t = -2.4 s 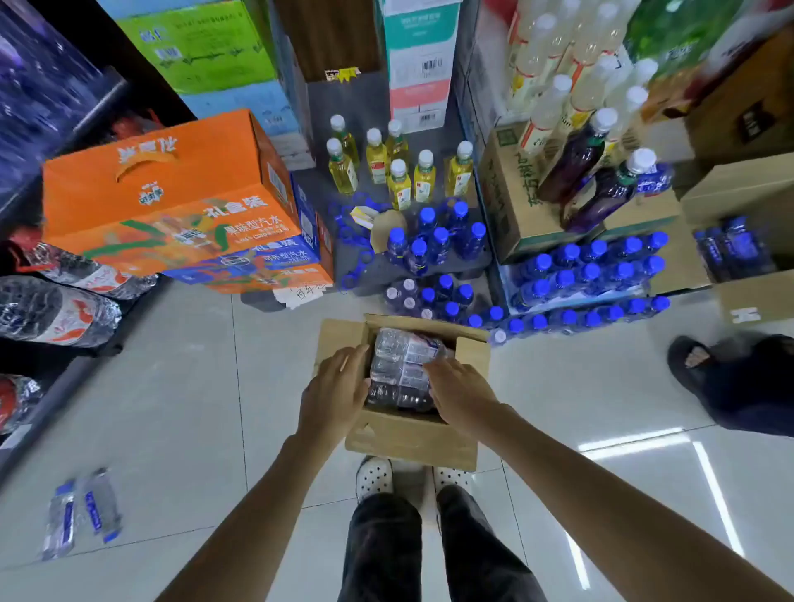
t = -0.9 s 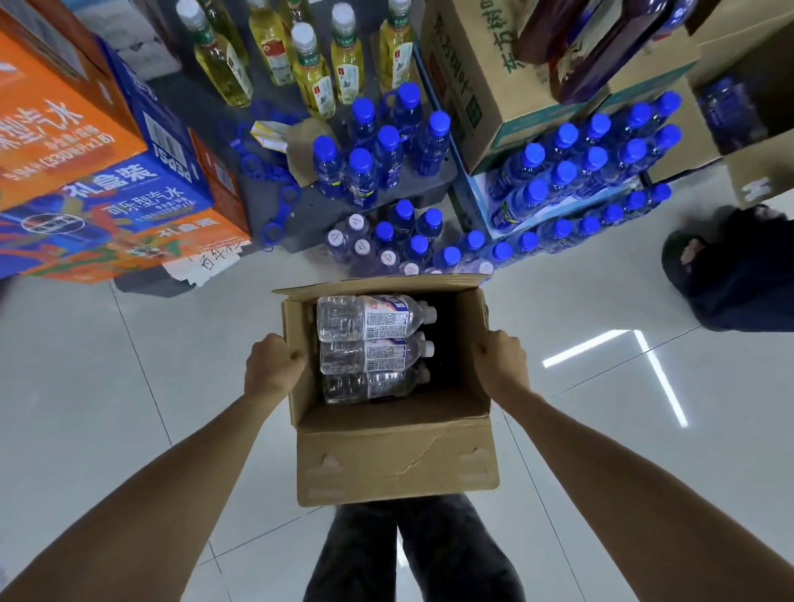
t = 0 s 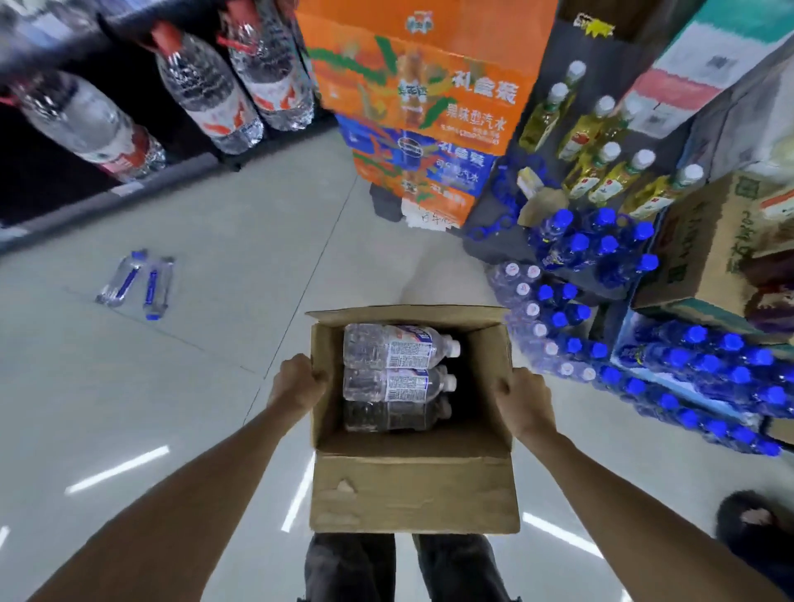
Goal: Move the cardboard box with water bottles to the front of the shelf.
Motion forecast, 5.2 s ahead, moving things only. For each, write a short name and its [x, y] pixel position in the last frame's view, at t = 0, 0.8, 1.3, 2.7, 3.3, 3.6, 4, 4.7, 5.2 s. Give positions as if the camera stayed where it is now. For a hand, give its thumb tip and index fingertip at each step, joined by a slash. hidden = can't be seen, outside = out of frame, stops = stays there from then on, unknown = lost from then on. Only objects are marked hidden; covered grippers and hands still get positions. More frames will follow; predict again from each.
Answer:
open cardboard box: [412, 410] outside outside outside outside outside outside outside outside
clear water bottle with white cap: [397, 346] outside outside outside outside outside outside outside outside
clear water bottle with white cap: [397, 384] [36, 486] outside outside outside outside outside outside outside
left hand: [319, 375]/[314, 381] outside outside outside outside outside outside outside outside
right hand: [505, 380]/[510, 392] [107, 372]/[108, 381] outside outside outside outside outside outside outside

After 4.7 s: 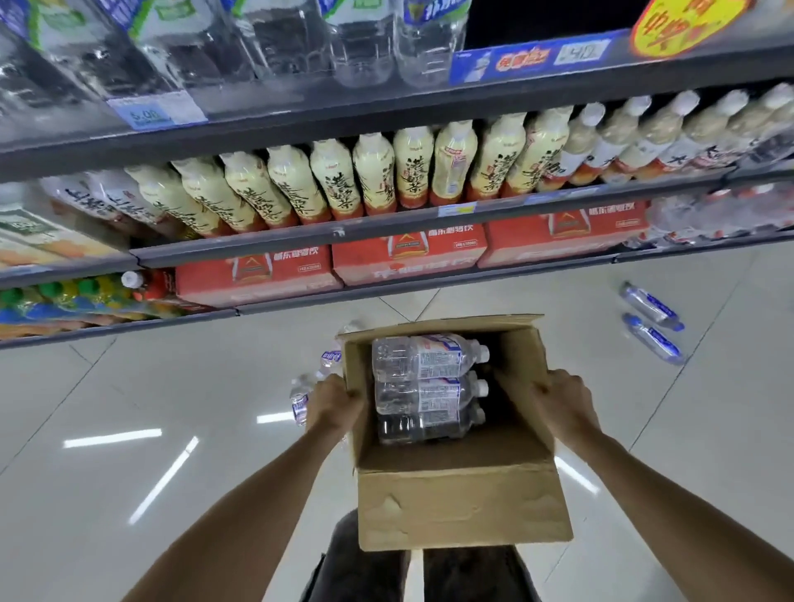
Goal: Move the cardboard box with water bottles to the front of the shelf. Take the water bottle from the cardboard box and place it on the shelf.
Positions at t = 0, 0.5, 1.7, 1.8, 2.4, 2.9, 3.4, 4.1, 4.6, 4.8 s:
open cardboard box: [452, 425] [491, 366] [494, 320] [493, 320] [503, 327] stops
clear water bottle with white cap: [427, 356] [466, 326] [470, 296] [471, 297] [475, 297] [479, 297] [497, 304] [595, 210] outside outside
clear water bottle with white cap: [429, 393] [463, 359] [465, 323] stops
left hand: [354, 397]/[350, 399] [404, 352]/[398, 354] [423, 317]/[413, 319] [426, 322]/[417, 324] [453, 320]/[462, 303] [466, 307]/[479, 277] [489, 321]/[492, 289] [574, 239]/[569, 189] [723, 67]/outside outside
right hand: [543, 383]/[543, 398] [562, 350]/[559, 360] [549, 320]/[542, 317] [549, 323]/[544, 314] [506, 331]/[500, 316] [496, 333]/[498, 319] [484, 327]/[484, 326] [523, 253]/[511, 254] [716, 74]/outside outside

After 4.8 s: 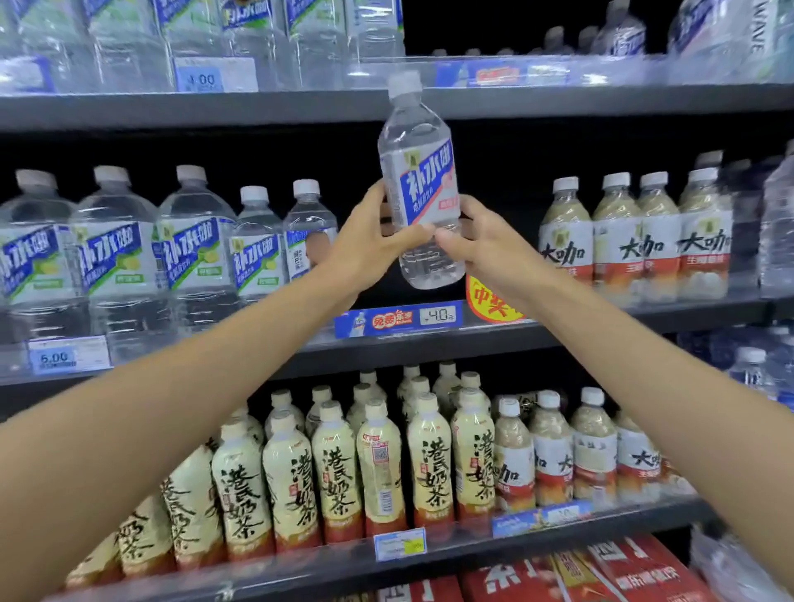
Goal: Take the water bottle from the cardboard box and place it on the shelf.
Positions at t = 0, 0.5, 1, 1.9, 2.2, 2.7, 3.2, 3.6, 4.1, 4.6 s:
clear water bottle with white cap: [422, 186] [407, 235] [379, 253] [374, 254] [371, 256] [371, 248] stops
left hand: [431, 226]/[410, 186] [374, 225]/[376, 217] [351, 195]/[369, 194] [360, 180]/[372, 183] [380, 185]/[393, 184] [435, 391]/[440, 384] outside outside outside outside
right hand: [431, 233]/[429, 204] [406, 266]/[410, 245] [375, 274]/[372, 272] [368, 259]/[376, 261] [385, 219]/[391, 215] [432, 392]/[430, 389] outside outside outside outside

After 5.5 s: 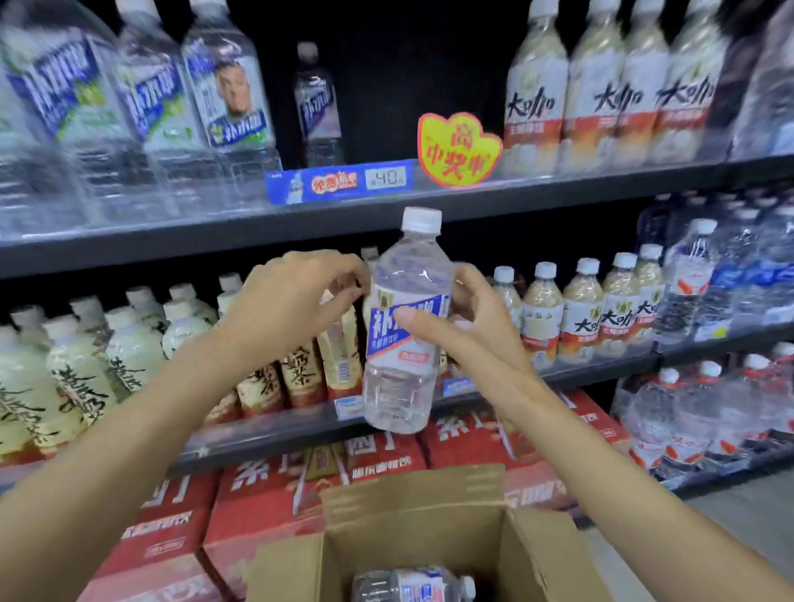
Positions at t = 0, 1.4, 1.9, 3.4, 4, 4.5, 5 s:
clear water bottle with white cap: [407, 325] [333, 50] [377, 82] [362, 96] stops
left hand: [357, 291]/[365, 286] [335, 158]/[340, 161] [360, 159]/[359, 166] [380, 159]/[389, 172] [378, 162]/[379, 177] [379, 160]/[386, 171] [375, 185]/[386, 155]
right hand: [398, 320]/[419, 281] [343, 50]/[360, 25] [378, 95]/[381, 89] [368, 126]/[325, 49] [327, 134]/[302, 51] [301, 47]/[284, 1] [428, 192]/[427, 168]

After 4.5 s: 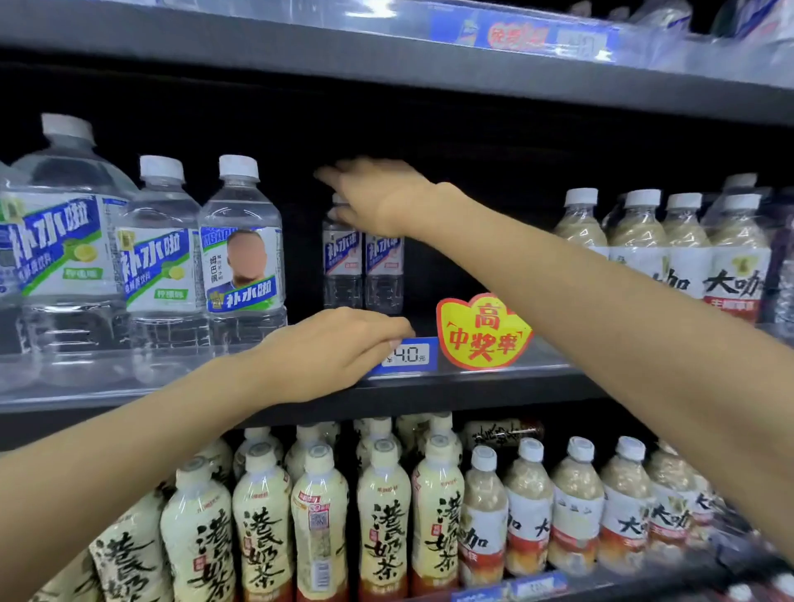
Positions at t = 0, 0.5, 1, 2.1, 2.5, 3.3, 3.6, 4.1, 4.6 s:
left hand: [402, 340]/[408, 346] [394, 374]/[411, 335] outside outside outside outside outside outside outside
right hand: [331, 208]/[321, 166] [465, 410]/[463, 376] outside outside outside outside outside outside outside

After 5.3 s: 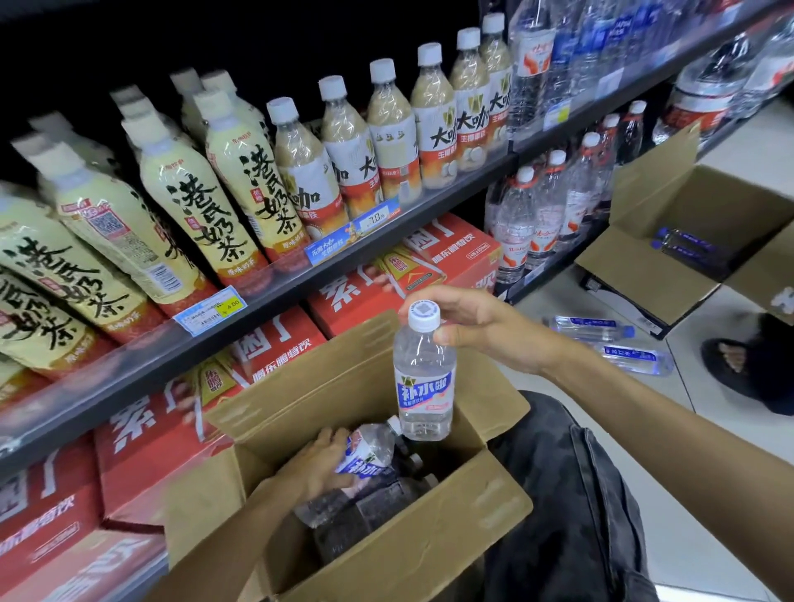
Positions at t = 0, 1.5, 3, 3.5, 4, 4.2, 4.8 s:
clear water bottle with white cap: [424, 374] outside outside outside outside outside outside
clear water bottle with white cap: [351, 469] hidden outside outside outside outside outside

